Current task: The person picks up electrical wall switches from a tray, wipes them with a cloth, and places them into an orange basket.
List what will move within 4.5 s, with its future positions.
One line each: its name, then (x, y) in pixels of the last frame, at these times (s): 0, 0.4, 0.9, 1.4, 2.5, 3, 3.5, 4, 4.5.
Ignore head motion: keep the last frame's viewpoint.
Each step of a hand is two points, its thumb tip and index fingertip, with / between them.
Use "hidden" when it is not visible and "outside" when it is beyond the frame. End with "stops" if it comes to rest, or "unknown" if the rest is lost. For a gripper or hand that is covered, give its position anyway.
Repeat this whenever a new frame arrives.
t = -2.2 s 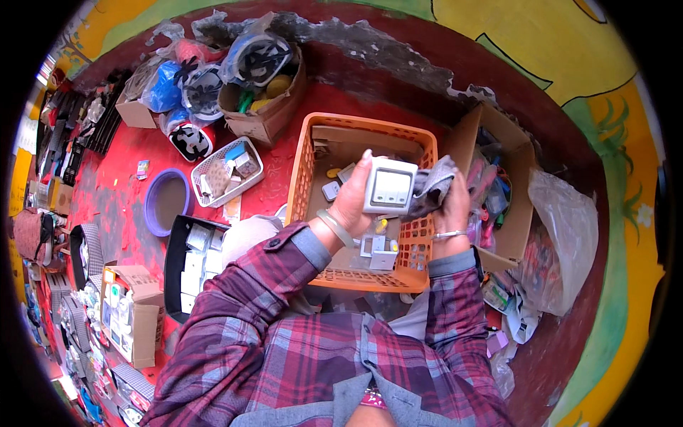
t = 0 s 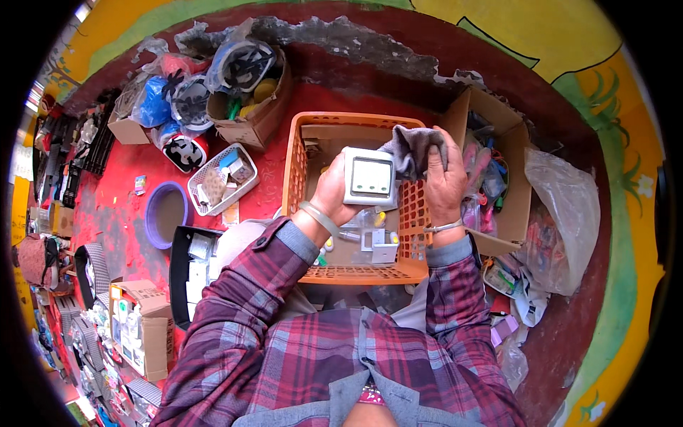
white square wall switch: (368, 176) (365, 173) (356, 170) (345, 153) (358, 159) (369, 169) (380, 175) (377, 179) (352, 156)
grey cloth: (414, 151) (440, 176) (376, 167) (379, 167) (359, 180) (402, 189) (394, 206) (410, 181) (367, 176)
left hand: (351, 148)/(378, 154) (348, 149)/(380, 151) (338, 150)/(368, 155) (305, 128)/(351, 128) (319, 137)/(361, 142) (334, 134)/(375, 144) (364, 148)/(394, 166) (354, 141)/(385, 156) (319, 130)/(353, 138)
right hand: (433, 146)/(436, 129) (470, 150)/(465, 142) (358, 184)/(352, 160) (372, 190)/(356, 171) (368, 191)/(364, 177) (409, 167)/(410, 157) (396, 176)/(397, 169) (419, 158)/(417, 148) (352, 202)/(337, 187)

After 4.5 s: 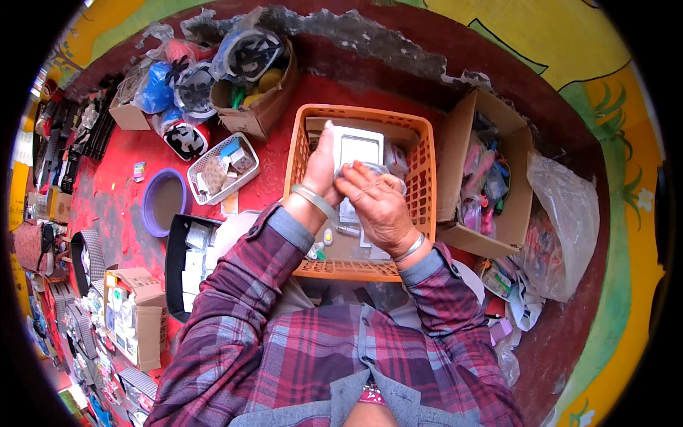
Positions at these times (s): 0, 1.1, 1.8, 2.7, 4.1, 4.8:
white square wall switch: (359, 151) (365, 163) (379, 211) (372, 151) hidden (378, 174)
grey cloth: (374, 172) (383, 160) (387, 176) (398, 188) (379, 172) (411, 153)
left hand: (326, 122)/(360, 133) (337, 131)/(378, 136) (370, 147)/(397, 175) (383, 165)/(386, 147) (391, 202)/(398, 186) (350, 134)/(384, 151)
right hand: (357, 198)/(342, 181) (387, 170)/(386, 148) (386, 181)/(382, 162) (405, 162)/(409, 151) (374, 178)/(368, 162) (428, 144)/(413, 125)

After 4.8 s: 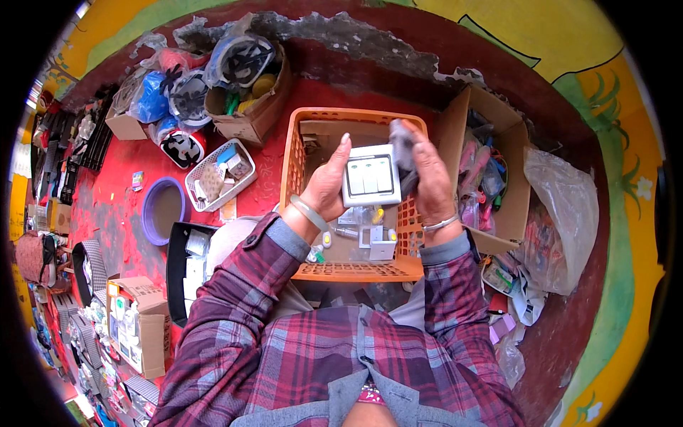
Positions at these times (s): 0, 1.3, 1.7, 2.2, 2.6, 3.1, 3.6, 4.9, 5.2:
white square wall switch: (371, 175) (359, 168) (359, 157) (361, 166) (352, 152) (343, 147) (347, 147) stops
grey cloth: (403, 153) (413, 145) (359, 167) (384, 159) (342, 179) (403, 182) (391, 165) (367, 177) (372, 186)
left hand: (342, 136)/(377, 151) (331, 137)/(367, 142) (331, 137)/(365, 148) (335, 134)/(372, 138) (319, 132)/(357, 138) (302, 127)/(344, 120) (312, 122)/(346, 121) (316, 132)/(346, 133) (317, 131)/(342, 128)
right hand: (420, 143)/(405, 124) (439, 150)/(443, 118) (360, 186)/(352, 159) (392, 176)/(379, 149) (362, 192)/(342, 177) (411, 175)/(400, 157) (420, 157)/(406, 138) (372, 183)/(368, 164) (383, 182)/(374, 163)

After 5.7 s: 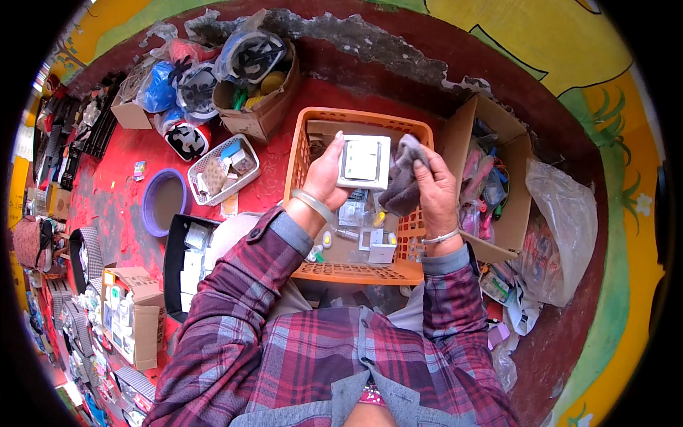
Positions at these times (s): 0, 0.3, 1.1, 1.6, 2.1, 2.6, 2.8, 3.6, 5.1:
white square wall switch: (364, 161) (366, 167) (353, 151) (388, 150) (378, 158) (358, 156) (369, 166) hidden (393, 177)
grey cloth: (403, 176) (392, 177) (388, 189) (402, 202) (389, 222) (423, 186) (414, 167) (362, 177) (410, 216)
left hand: (338, 135)/(363, 139) (342, 137)/(366, 143) (325, 129)/(350, 128) (338, 135)/(366, 157) (330, 134)/(390, 139) (323, 129)/(376, 137) (339, 135)/(384, 141) (352, 150)/(382, 155) (391, 175)/(399, 160)
right hand: (416, 162)/(414, 144) (400, 176)/(390, 154) (388, 187)/(390, 155) (405, 167)/(400, 157) (406, 165)/(387, 164) (454, 155)/(439, 147) (447, 157)/(436, 133) (376, 187)/(374, 170) (398, 192)/(401, 183)

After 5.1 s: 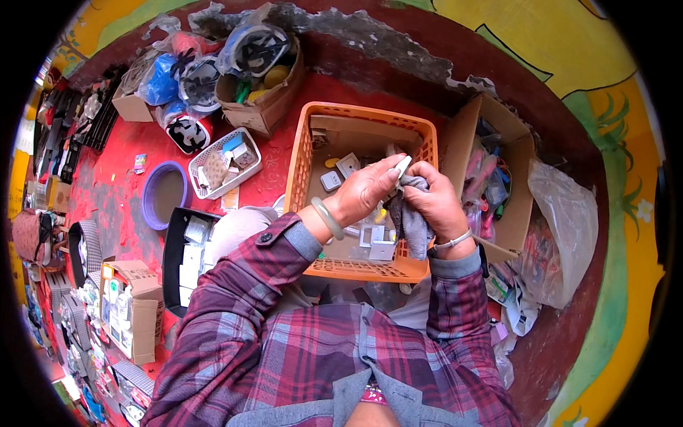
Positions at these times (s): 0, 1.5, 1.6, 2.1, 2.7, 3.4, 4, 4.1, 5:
white square wall switch: (397, 174) (399, 169) (397, 170) (380, 167) (381, 182) (372, 160) (377, 161) (372, 158) (355, 149)
grey cloth: (413, 213) (409, 209) (407, 206) (447, 195) (416, 214) (402, 215) (385, 199) (379, 197) (358, 212)
left hand: (396, 172)/(403, 157) (396, 170)/(408, 152) (400, 165)/(409, 152) (358, 129)/(402, 157) (371, 146)/(404, 170) (344, 129)/(390, 141) (356, 141)/(392, 150) (350, 139)/(387, 147) (316, 129)/(367, 130)
right hand: (402, 189)/(405, 180) (408, 179)/(412, 173) (408, 178)/(411, 172) (451, 167)/(453, 161) (407, 190)/(403, 180) (409, 180)/(408, 175) (385, 187)/(392, 168) (380, 187)/(388, 163) (367, 195)/(366, 179)

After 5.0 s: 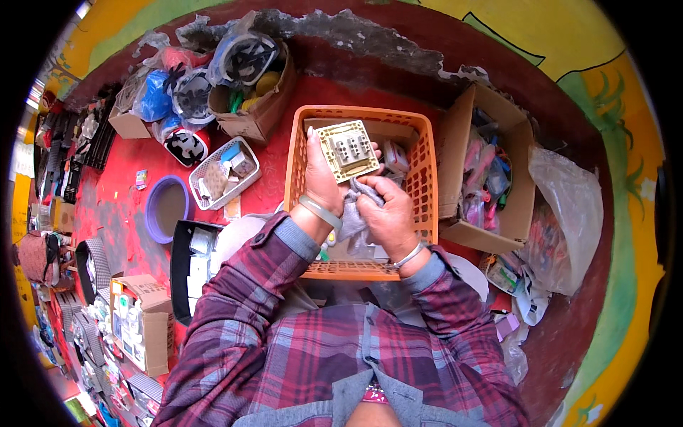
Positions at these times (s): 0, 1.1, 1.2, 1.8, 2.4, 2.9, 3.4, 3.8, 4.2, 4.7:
white square wall switch: (348, 151) (353, 153) (353, 153) (363, 158) (345, 144) (352, 147) (373, 169) (382, 170) (379, 168) (384, 176)
grey cloth: (355, 213) (394, 189) (396, 180) (365, 207) (402, 194) (401, 191) (384, 199) (390, 200) (392, 196) (399, 195)
left hand: (307, 133)/(359, 130) (315, 133)/(366, 130) (317, 133)/(367, 130) (327, 141)/(378, 142) (303, 123)/(360, 120) (309, 123)/(368, 122) (341, 139)/(383, 139) (363, 142)/(402, 152) (354, 136)/(395, 143) (363, 140)/(402, 153)
right hand: (363, 196)/(361, 179) (397, 179)/(394, 158) (400, 177)/(398, 158) (361, 191)/(359, 178) (418, 173)/(420, 162) (422, 172)/(416, 151) (397, 178)/(400, 150) (399, 179)/(403, 158) (398, 175)/(404, 159) (419, 156)/(420, 149)

